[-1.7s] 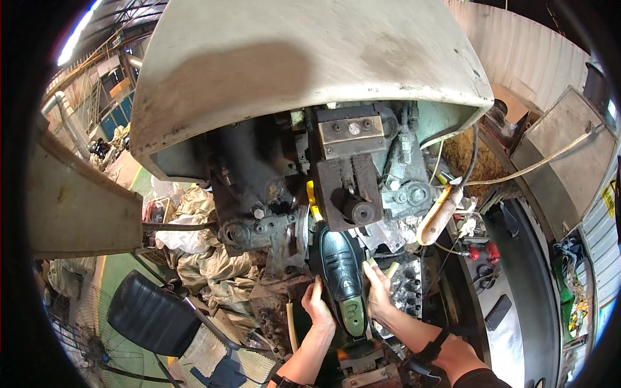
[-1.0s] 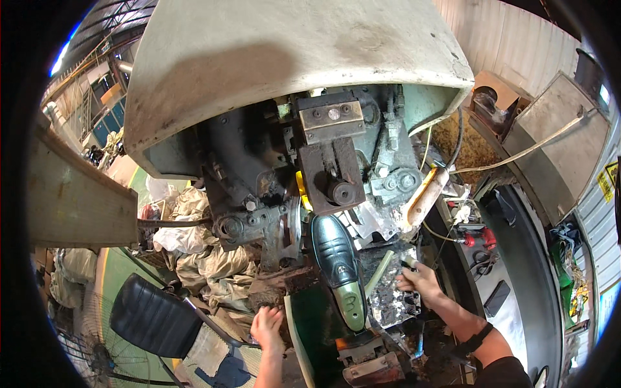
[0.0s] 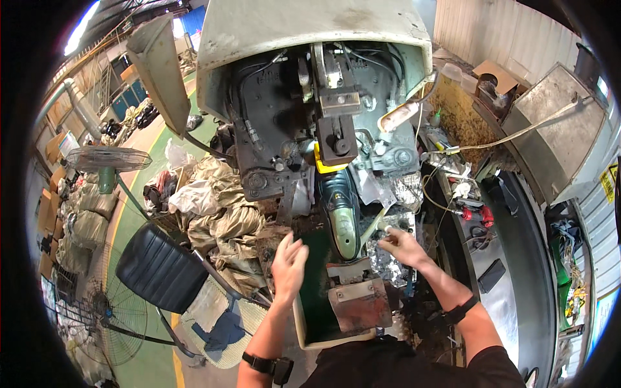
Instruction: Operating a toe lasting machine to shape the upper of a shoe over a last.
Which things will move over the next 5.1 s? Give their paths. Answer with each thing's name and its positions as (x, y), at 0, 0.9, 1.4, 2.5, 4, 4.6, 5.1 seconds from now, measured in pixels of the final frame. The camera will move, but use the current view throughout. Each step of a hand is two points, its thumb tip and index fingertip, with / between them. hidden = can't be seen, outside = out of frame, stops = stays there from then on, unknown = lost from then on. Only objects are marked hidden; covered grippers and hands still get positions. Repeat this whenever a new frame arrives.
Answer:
black loafer on green last: (341, 209) (336, 205) (335, 207) (337, 217) (354, 232) (416, 303) (486, 311)
left hand: (305, 251)/(289, 236) (357, 233)/(321, 203) (356, 231)/(320, 204) (319, 230)/(306, 220) (308, 235)/(290, 218) (420, 254)/(421, 250) (497, 274)/(493, 277)
right hand: (382, 243)/(384, 227) (379, 245)/(381, 233) (379, 243)/(382, 240) (385, 239)/(386, 235) (362, 275)/(377, 232) (420, 366)/(459, 325) (507, 335)/(515, 322)

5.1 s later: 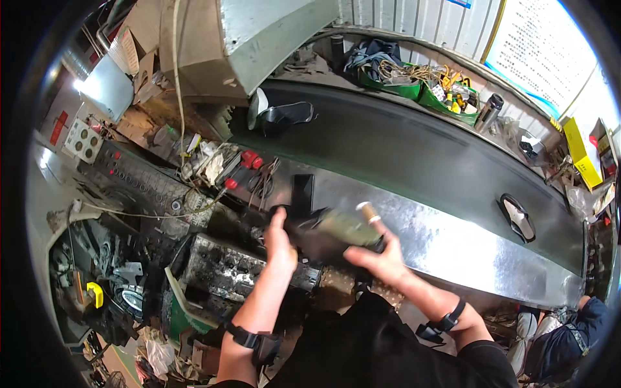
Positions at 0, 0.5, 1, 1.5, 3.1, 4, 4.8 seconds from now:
black loafer on green last: (328, 235) (469, 198) (489, 202) stops
black leather shoe upper: (288, 115) (288, 115) (295, 113) (377, 169) (373, 213) (335, 250) (152, 311)
green shoe last: (257, 107) (257, 107) (261, 110) (265, 113) (384, 238) (348, 290) (168, 336)
left hand: (281, 208)/(290, 209) (305, 185)/(298, 180) (300, 138)/(302, 136) (268, 128)/(252, 119) (368, 179)/(362, 182) (318, 206)/(312, 208) (148, 332)/(154, 325)
right hand: (351, 254)/(363, 219) (496, 204)/(504, 207) (387, 191)/(393, 185) (389, 192)/(400, 192) (369, 258)/(403, 236) (350, 245)/(356, 241) (157, 302)/(156, 291)

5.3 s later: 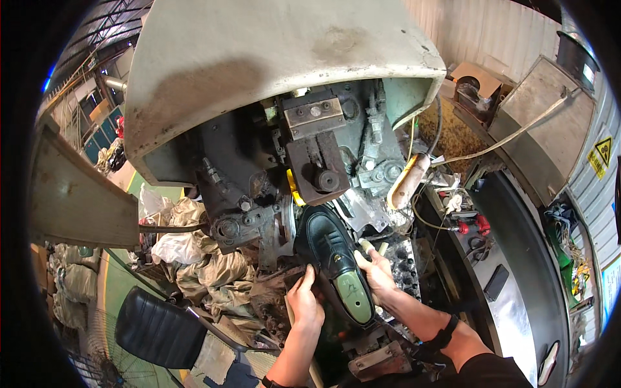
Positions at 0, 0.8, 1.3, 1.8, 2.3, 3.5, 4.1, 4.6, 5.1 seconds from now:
black leather shoe upper: (330, 252) (329, 258) (332, 254) (332, 254) (330, 250) (344, 244) (344, 251) (341, 252) (340, 258)
green shoe last: (353, 295) (353, 299) (357, 298) (357, 298) (344, 276) (358, 268) (358, 272) (356, 275) (356, 277)
left hand: (309, 268)/(316, 268) (307, 269)/(317, 267) (254, 319)/(259, 318) (265, 335)/(266, 336) (369, 285)/(318, 264) (371, 278)/(329, 261) (371, 278)/(330, 261) (371, 278)/(330, 260) (371, 273)/(331, 259)
right hand: (356, 252)/(359, 241) (355, 251)/(363, 238) (410, 248)/(410, 243) (422, 263)/(435, 254) (381, 294)/(377, 280) (392, 284)/(392, 280) (391, 283)/(396, 281) (392, 280)/(397, 278) (395, 272)/(394, 263)

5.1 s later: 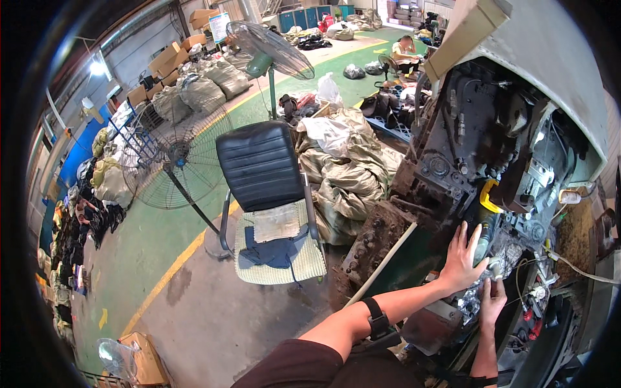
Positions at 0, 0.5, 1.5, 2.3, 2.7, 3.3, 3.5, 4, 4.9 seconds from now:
black leather shoe upper: (480, 229) (480, 233) (475, 338) hidden hidden hidden hidden hidden hidden
green shoe last: (480, 248) (480, 254) (482, 366) hidden hidden hidden hidden hidden hidden
black leather shoe upper: hidden hidden hidden (557, 323) (557, 323) (541, 359) (535, 371) outside outside
green shoe last marked 4: hidden hidden hidden (565, 304) (565, 304) hidden hidden hidden outside
left hand: (484, 259)/(476, 224) (459, 252)/(456, 235) (489, 276)/(486, 274) (474, 385)/(475, 379) (484, 374)/(486, 366) (544, 320)/(555, 315) (534, 362)/(531, 361) (539, 326)/(543, 319) outside
right hand: (487, 280)/(490, 275) (461, 259)/(499, 239) (462, 372)/(498, 357) unknown

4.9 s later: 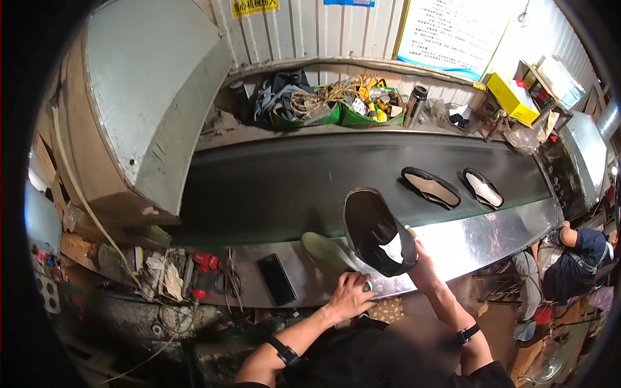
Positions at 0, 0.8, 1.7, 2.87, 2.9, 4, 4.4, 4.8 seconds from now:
black leather shoe upper: (378, 233) (347, 274) (323, 347) outside outside outside outside outside
green shoe last marked 4: (332, 257) (368, 289) (364, 361) outside outside outside outside outside
left hand: (371, 298)/(373, 291) (312, 249)/(309, 258) (275, 315)/(270, 318) outside outside outside outside outside
right hand: (416, 245)/(405, 239) (370, 310)/(375, 278) (337, 317)/(325, 294) outside outside outside outside outside

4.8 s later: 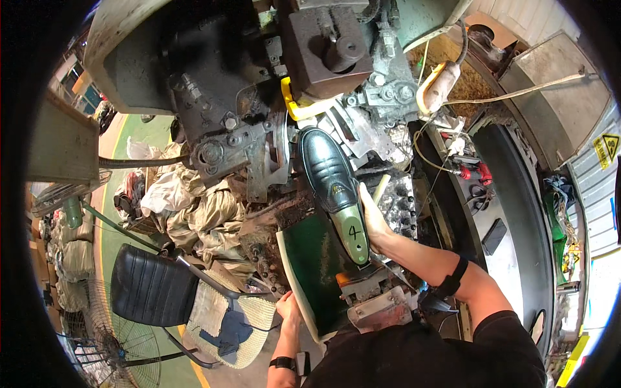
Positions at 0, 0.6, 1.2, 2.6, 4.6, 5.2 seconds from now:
black leather shoe upper: (328, 177) (328, 176) (329, 173) (326, 186) (329, 186) (327, 198)
green shoe last marked 4: (351, 233) (350, 231) (346, 224) (332, 217) (340, 225) (363, 234)
left hand: (296, 294)/(294, 292) (309, 205)/(328, 196) (315, 210)/(304, 199) (353, 222)/(302, 203) (318, 224)/(293, 207) (300, 221)/(280, 201)
right hand: (360, 185)/(335, 194) (364, 187)/(334, 199) (377, 212)/(378, 194) (380, 231)/(378, 222) (369, 206)/(375, 173) (359, 278)/(374, 210)

